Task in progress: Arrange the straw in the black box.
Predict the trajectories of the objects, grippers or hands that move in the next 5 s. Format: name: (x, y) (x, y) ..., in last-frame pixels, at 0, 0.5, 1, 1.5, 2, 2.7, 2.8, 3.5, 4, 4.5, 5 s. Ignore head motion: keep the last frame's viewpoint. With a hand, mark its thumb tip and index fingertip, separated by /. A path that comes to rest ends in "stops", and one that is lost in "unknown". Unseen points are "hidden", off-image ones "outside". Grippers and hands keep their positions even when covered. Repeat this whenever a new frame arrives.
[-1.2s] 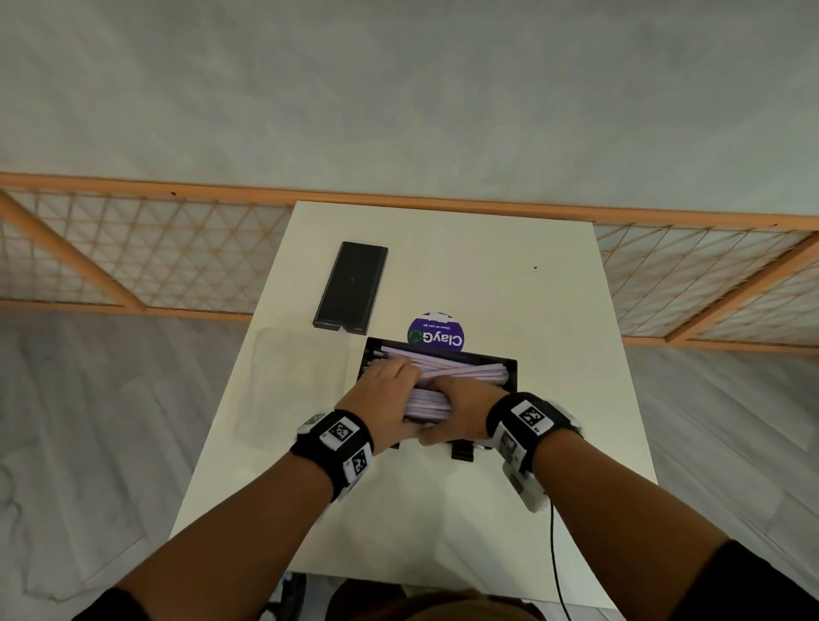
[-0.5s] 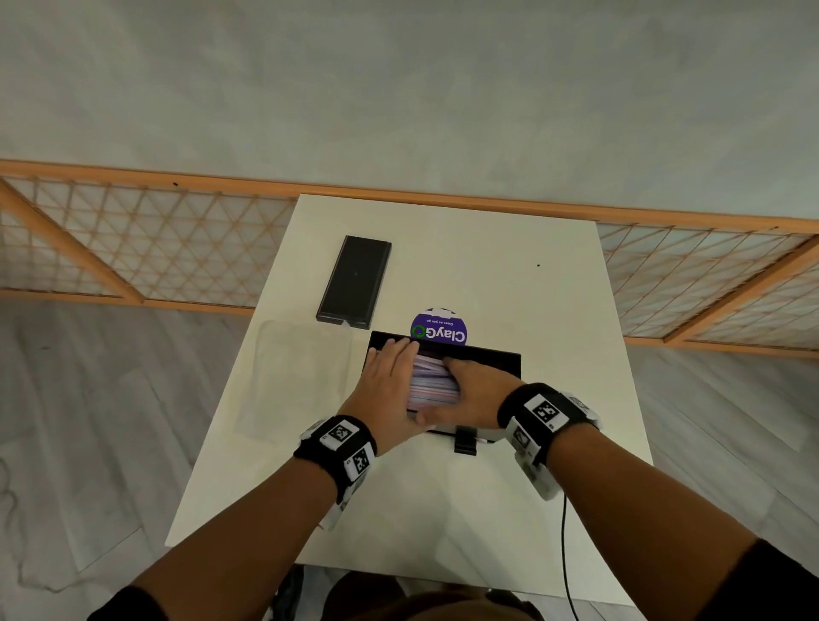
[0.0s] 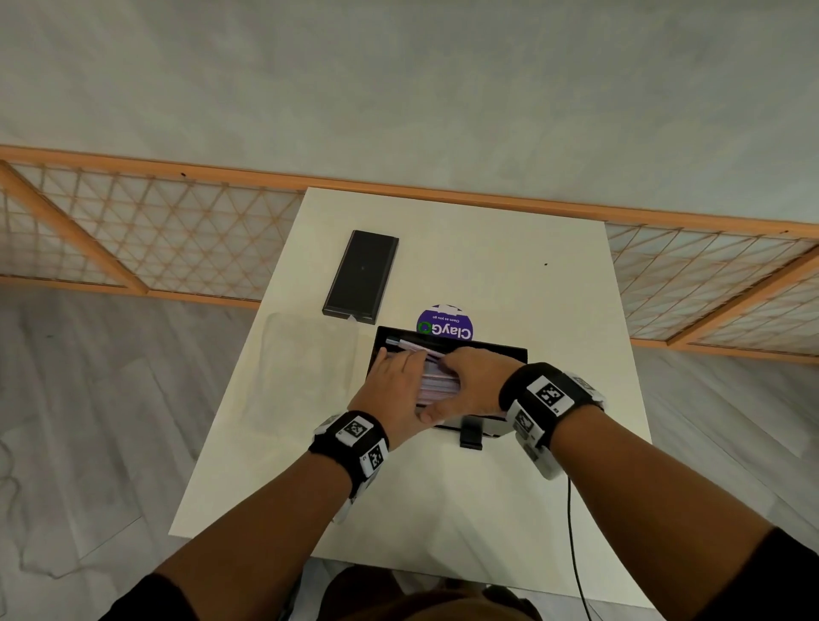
single striped straw: hidden hidden hidden (422, 351) (422, 351) (426, 350) (429, 354) (402, 321) hidden hidden hidden
left hand: (447, 407)/(425, 357) (438, 405)/(420, 347) (442, 413)/(423, 373) (440, 418)/(428, 357) (438, 417)/(425, 362) (444, 350)/(426, 346) (429, 337)/(412, 338) (346, 291)/(352, 287) (404, 354)/(401, 339) (420, 378)/(409, 359) (432, 366)/(404, 350)
right hand: (419, 416)/(438, 386) (416, 418)/(427, 385) (416, 400)/(448, 369) (418, 405)/(446, 376) (421, 406)/(443, 382) (418, 408)/(424, 380) (417, 408)/(424, 379) (480, 376)/(481, 346) (480, 376)/(473, 367) (456, 390)/(461, 401) (443, 382)/(461, 384)

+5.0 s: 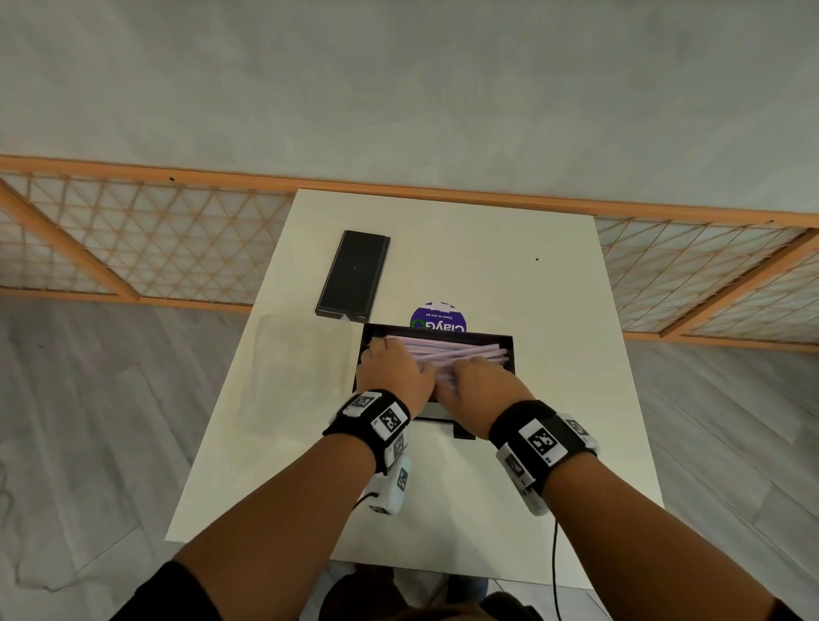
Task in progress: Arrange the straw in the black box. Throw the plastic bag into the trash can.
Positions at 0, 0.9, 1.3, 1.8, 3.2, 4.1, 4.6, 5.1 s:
bundle of pink and blue striped straws: (438, 359) (439, 375) (418, 370) (421, 369) (412, 374) stops
black open box: (435, 376) (432, 381) (407, 377) (410, 374) (418, 379) stops
clear plastic bag: (294, 375) (294, 375) (294, 375) (294, 375) (278, 347) (276, 392) (319, 503) (296, 550)
left hand: (426, 362)/(397, 347) (400, 360)/(389, 364) (406, 371)/(358, 348) (407, 370)/(380, 347) (291, 353)/(290, 338) (300, 413)/(288, 401) (322, 503)/(320, 485) (301, 546)/(298, 473)
right hand: (437, 377)/(455, 379) (487, 352)/(480, 352) (488, 360)/(491, 367) (487, 358)/(490, 363) (427, 440)/(421, 436) (422, 512)/(417, 490) (308, 585)/(303, 442) (302, 531)/(288, 518)

